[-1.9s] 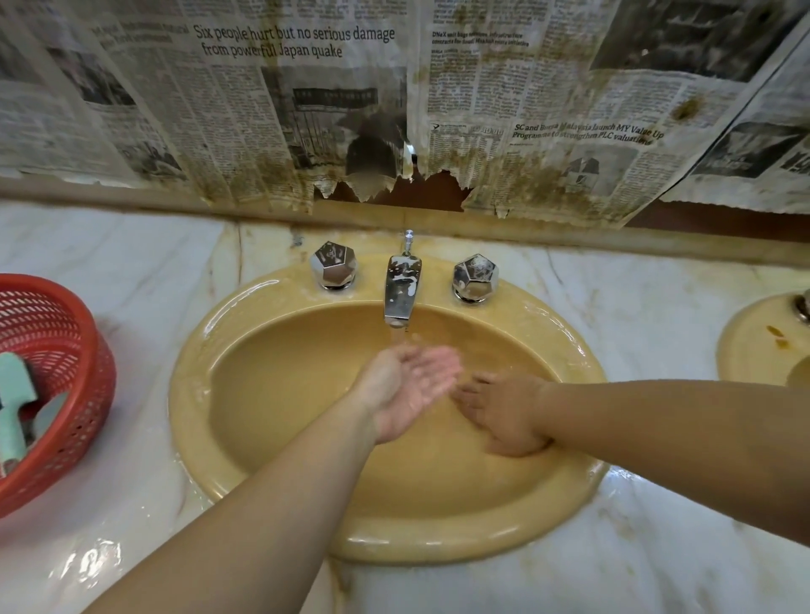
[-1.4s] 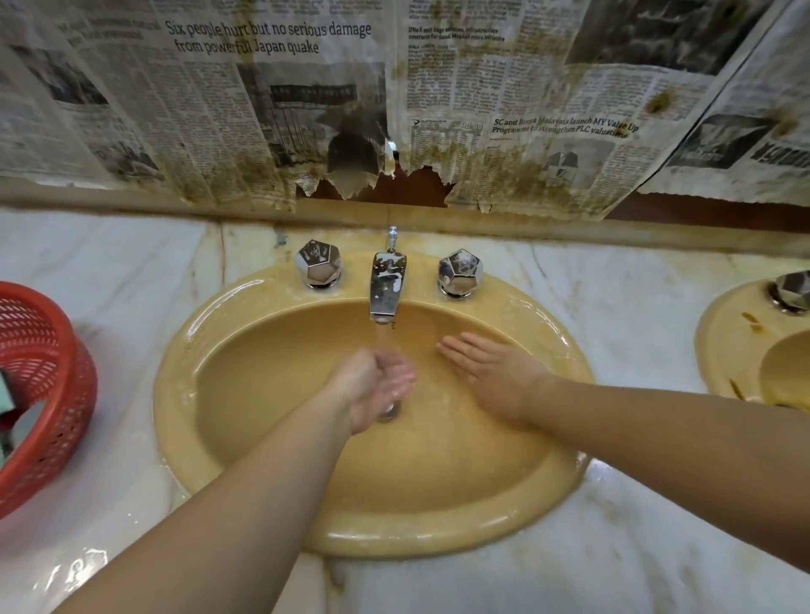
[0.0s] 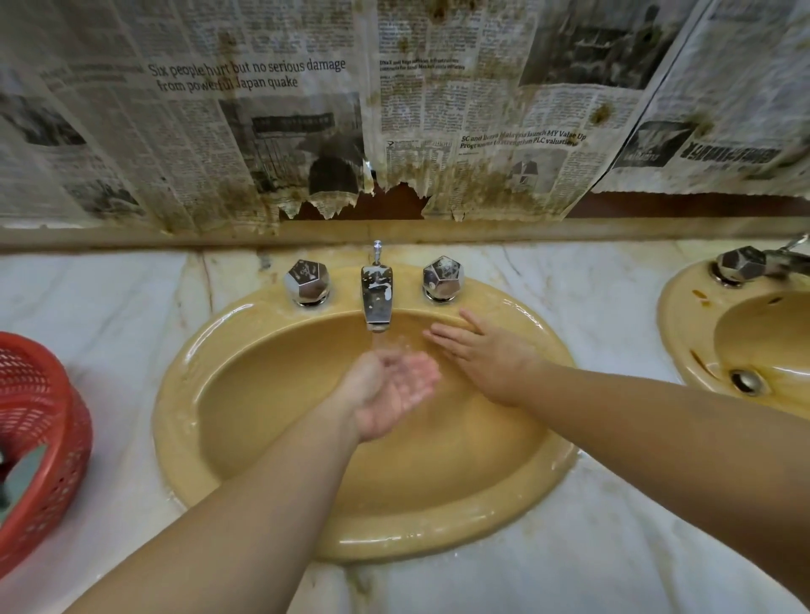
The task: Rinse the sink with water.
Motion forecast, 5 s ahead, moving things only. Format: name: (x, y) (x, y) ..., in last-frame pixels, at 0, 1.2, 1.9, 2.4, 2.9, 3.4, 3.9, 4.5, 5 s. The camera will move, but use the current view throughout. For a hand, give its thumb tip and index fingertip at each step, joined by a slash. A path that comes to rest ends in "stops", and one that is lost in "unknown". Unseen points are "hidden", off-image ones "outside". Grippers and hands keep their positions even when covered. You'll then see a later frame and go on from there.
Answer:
left hand: (397, 361)/(426, 369) (358, 348)/(379, 357) (369, 406)/(376, 423) (369, 358)/(393, 354) (429, 302)/(457, 291) (418, 338)/(445, 343) (374, 357)/(396, 352) (398, 369)/(403, 342) (365, 348)/(383, 344)
right hand: (466, 371)/(439, 346) (332, 502)/(330, 497) (425, 469)/(421, 433) (436, 387)/(445, 378) (470, 363)/(478, 310) (484, 351)/(494, 288) (485, 427)/(557, 380) (389, 339)/(366, 337) (421, 370)/(413, 381)

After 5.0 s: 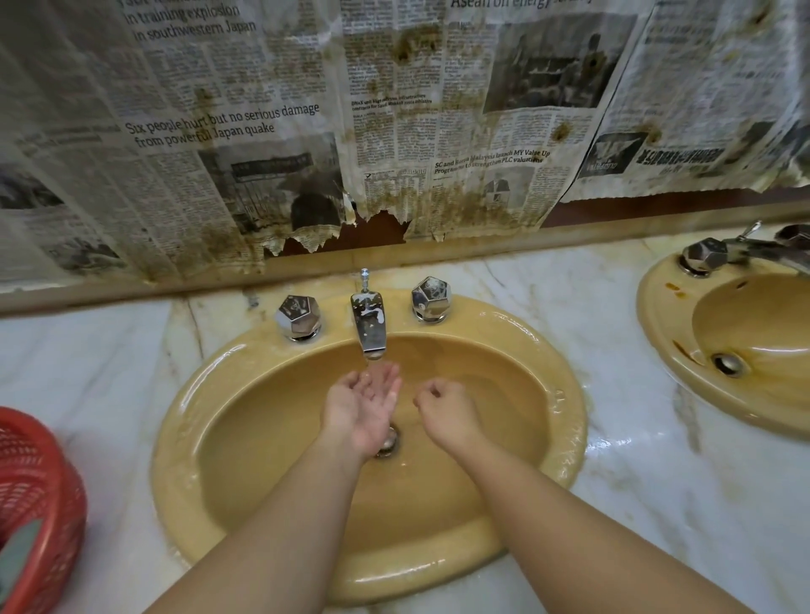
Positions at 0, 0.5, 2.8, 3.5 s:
left hand: (363, 375)/(380, 369) (423, 338)/(445, 324) (368, 382)/(382, 373) (518, 292)/(531, 300)
right hand: (420, 391)/(414, 403) (467, 390)/(469, 349) (429, 391)/(426, 407) (537, 352)/(528, 351)

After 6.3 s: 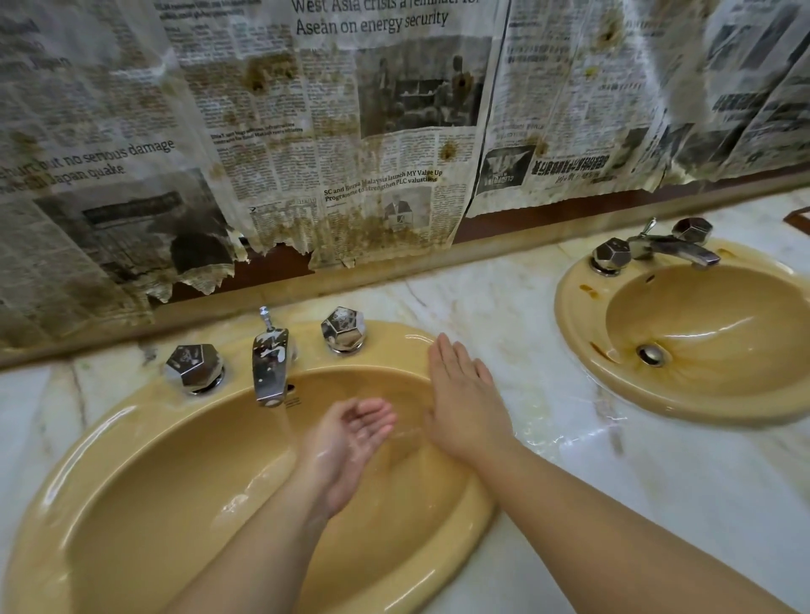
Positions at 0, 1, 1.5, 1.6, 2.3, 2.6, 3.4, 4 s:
left hand: (357, 404)/(383, 408) (404, 492)/(425, 515) (281, 498)/(293, 518) (258, 493)/(283, 513) (182, 451)/(150, 407) (169, 441)/(144, 382) (244, 484)/(248, 467) (317, 432)/(314, 409)
right hand: (429, 404)/(437, 338) (413, 561)/(416, 559) (260, 584)/(282, 586) (292, 514)/(291, 526) (177, 388)/(160, 386) (154, 422)/(133, 439) (311, 432)/(285, 437) (305, 406)/(278, 418)

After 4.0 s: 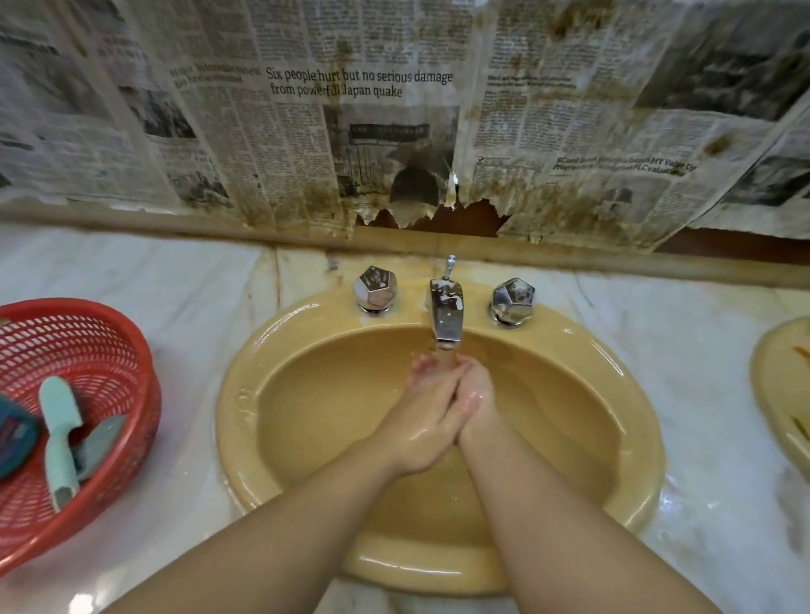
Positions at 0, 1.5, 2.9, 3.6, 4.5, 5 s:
left hand: (473, 388)/(465, 365) (341, 420)/(294, 371) (348, 352)/(327, 320) (312, 398)/(261, 338) (461, 354)/(464, 370) (403, 396)/(404, 401)
right hand: (453, 359)/(429, 360) (450, 398)/(432, 403) (400, 368)/(385, 357) (416, 389)/(400, 397) unknown

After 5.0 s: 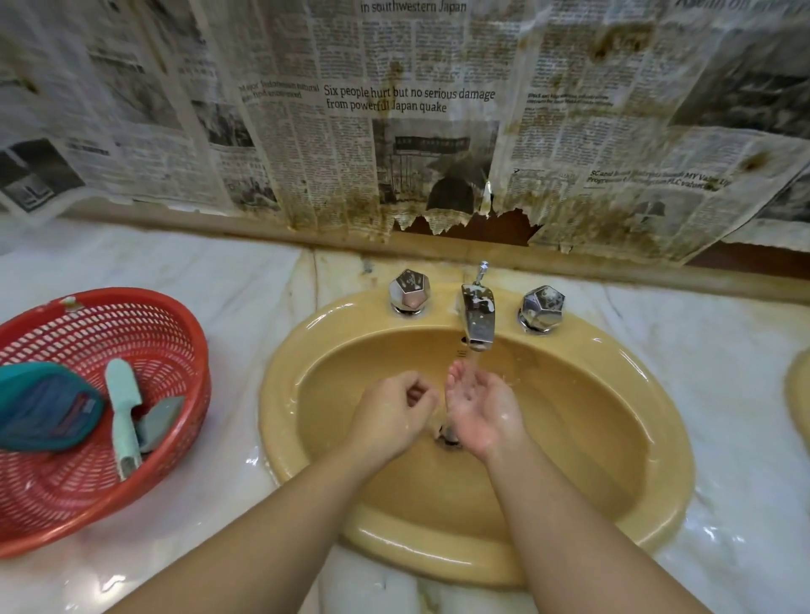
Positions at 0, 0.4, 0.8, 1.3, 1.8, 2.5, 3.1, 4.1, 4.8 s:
left hand: (435, 394)/(435, 399) (369, 340)/(353, 307) (335, 375)/(320, 318) (432, 463)/(410, 433) (485, 359)/(491, 358) (369, 345)/(360, 333) (336, 432)/(311, 371) (449, 464)/(442, 473) (467, 443)/(481, 456)
right hand: (472, 376)/(455, 371) (406, 319)/(393, 313) (404, 349)/(389, 360) (473, 399)/(451, 405) (472, 354)/(449, 358) (422, 349)/(408, 339) (438, 369)/(419, 375) (440, 356)/(433, 356) (498, 413)/(489, 427)

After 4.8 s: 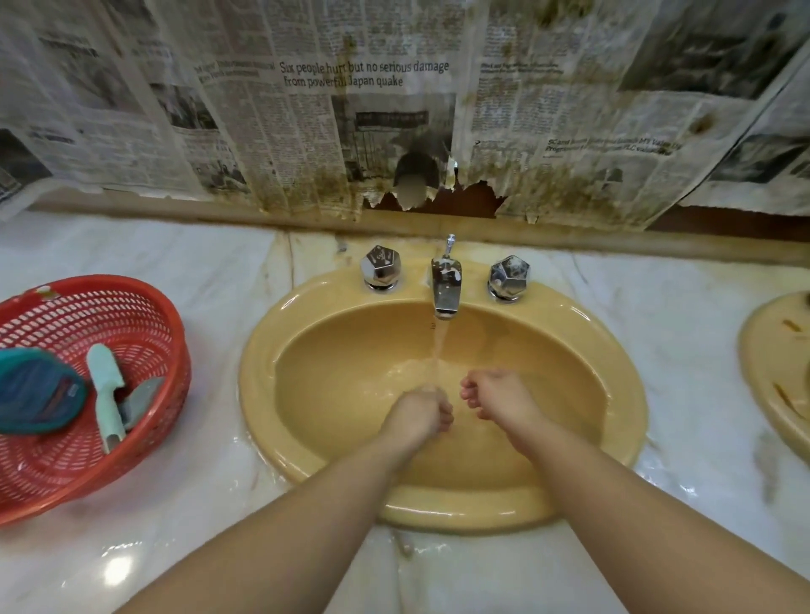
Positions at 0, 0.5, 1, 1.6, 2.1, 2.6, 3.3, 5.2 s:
left hand: (440, 406)/(454, 418) (414, 347)/(434, 335) (388, 271)/(412, 265) (402, 310)/(413, 301) (391, 273)/(405, 276) (422, 343)/(437, 336) (387, 267)/(405, 273) (420, 327)/(419, 266)
right hand: (470, 378)/(461, 391) (481, 340)/(473, 323) (443, 267)/(431, 262) (467, 342)/(479, 300) (464, 337)/(473, 277) (477, 354)/(483, 297) (459, 334)/(477, 267) (510, 308)/(481, 309)

